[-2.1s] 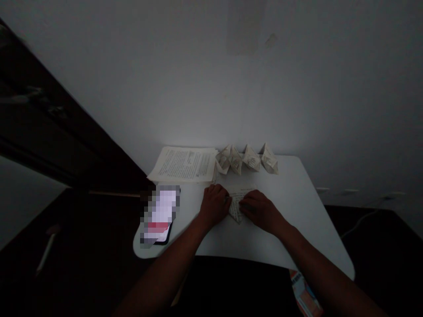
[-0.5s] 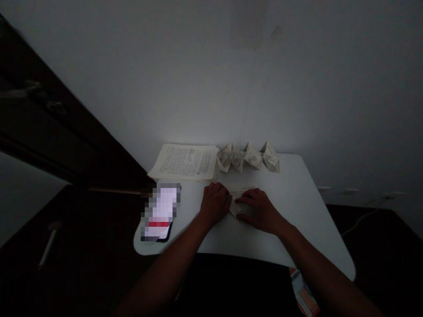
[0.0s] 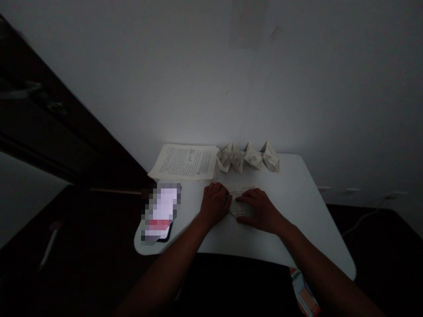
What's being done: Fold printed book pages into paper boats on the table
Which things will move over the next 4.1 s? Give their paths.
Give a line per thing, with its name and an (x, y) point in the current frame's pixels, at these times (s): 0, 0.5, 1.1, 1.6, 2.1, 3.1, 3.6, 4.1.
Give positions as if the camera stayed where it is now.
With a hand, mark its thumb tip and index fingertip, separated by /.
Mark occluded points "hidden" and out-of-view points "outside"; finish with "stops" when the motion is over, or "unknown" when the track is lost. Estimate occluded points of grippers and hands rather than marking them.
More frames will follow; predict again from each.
left hand: (230, 197)/(228, 197) (230, 197)/(228, 197) (231, 197)/(228, 196) (230, 197)/(228, 196) (230, 197)/(228, 196) (239, 212)/(238, 207) (237, 210)/(237, 209) (235, 207)/(235, 206)

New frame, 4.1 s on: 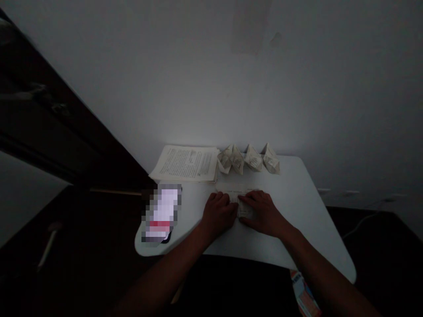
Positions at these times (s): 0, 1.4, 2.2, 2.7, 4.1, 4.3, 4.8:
left hand: (235, 208)/(235, 208) (216, 196)/(216, 195) (227, 210)/(226, 209) (233, 220)/(232, 219) (237, 230)/(242, 226) (237, 228)/(241, 225) (227, 209)/(230, 209)

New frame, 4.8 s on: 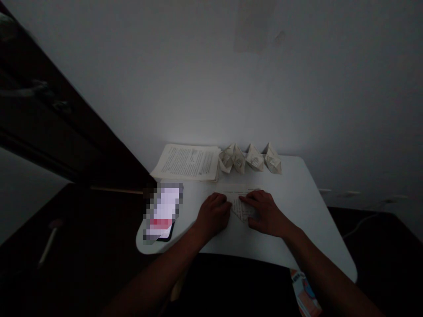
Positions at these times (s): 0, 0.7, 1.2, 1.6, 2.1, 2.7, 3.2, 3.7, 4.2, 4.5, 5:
partly folded printed book page: (239, 201) (238, 201) (238, 201) (240, 199) (238, 197) (242, 194) (242, 193) (243, 195) (244, 195) (244, 196) (247, 195)
left hand: (228, 209)/(231, 208) (216, 200)/(220, 196) (228, 212)/(230, 196) (237, 221)/(239, 214) (233, 225)/(239, 215) (241, 221)/(246, 212) (243, 214)/(242, 212) (245, 207)/(238, 200) (245, 208)/(234, 195) (245, 210)/(236, 195) (247, 213)/(245, 205)
right hand: (251, 220)/(239, 199) (250, 219)/(239, 199) (252, 220)/(241, 199) (251, 219)/(243, 203) (246, 232)/(237, 215) (246, 220)/(240, 205) (250, 213)/(249, 199) (253, 204)/(259, 190) (253, 204)/(260, 190) (253, 206)/(255, 193) (253, 207)/(255, 200)

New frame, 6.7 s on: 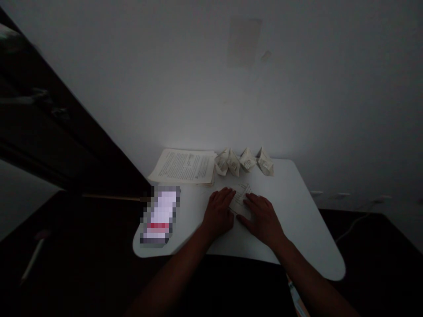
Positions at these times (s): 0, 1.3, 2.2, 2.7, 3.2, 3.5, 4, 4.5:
left hand: (227, 213)/(236, 193) (232, 206)/(236, 198) (234, 209)/(236, 208) (227, 211)/(230, 210) (225, 207)/(222, 207) (225, 205)/(220, 206) (226, 207)/(219, 205) (223, 208)/(220, 208)
right hand: (241, 216)/(243, 202) (243, 214)/(245, 200) (246, 215)/(244, 205) (257, 217)/(249, 211) (257, 213)/(256, 212) (257, 210)/(259, 207) (258, 209)/(267, 217) (263, 213)/(263, 212)

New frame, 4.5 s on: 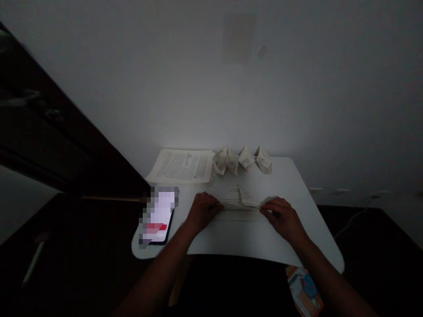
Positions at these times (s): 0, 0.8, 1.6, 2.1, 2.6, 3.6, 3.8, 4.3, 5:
left hand: (222, 208)/(219, 208) (222, 204)/(220, 206) (237, 206)/(230, 203) (237, 207)/(230, 203) (238, 208)/(229, 202) (238, 210)/(232, 198) stops
right hand: (262, 211)/(262, 210) (239, 207)/(244, 209) (240, 206)/(246, 206) (241, 206)/(243, 204) (241, 207)/(242, 204) (242, 208)/(244, 202) (243, 208)/(243, 203) (244, 208)/(244, 203) (247, 209)/(247, 203)

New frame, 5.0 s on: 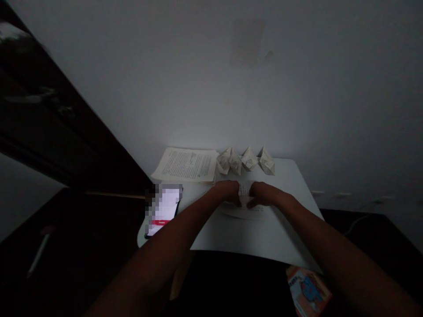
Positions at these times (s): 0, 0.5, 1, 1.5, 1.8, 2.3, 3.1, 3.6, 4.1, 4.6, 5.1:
partly folded printed book page: (243, 203) (244, 203) (245, 202) (243, 201) (244, 201) (244, 200) (237, 200) (233, 200) stops
left hand: (241, 210)/(237, 194) (243, 211)/(236, 194) (241, 210)/(234, 196) (236, 208)/(231, 195) (236, 208)/(231, 194) (236, 208)/(231, 194) (232, 207)/(226, 193) (225, 207)/(221, 192) (219, 207)/(214, 197) (216, 206)/(209, 203) (215, 206)/(206, 206)
right hand: (250, 208)/(249, 202) (254, 209)/(254, 202) (255, 208)/(258, 204) (253, 208)/(254, 203) (259, 209)/(263, 206) (258, 204)/(258, 197) (241, 206)/(245, 205) stops

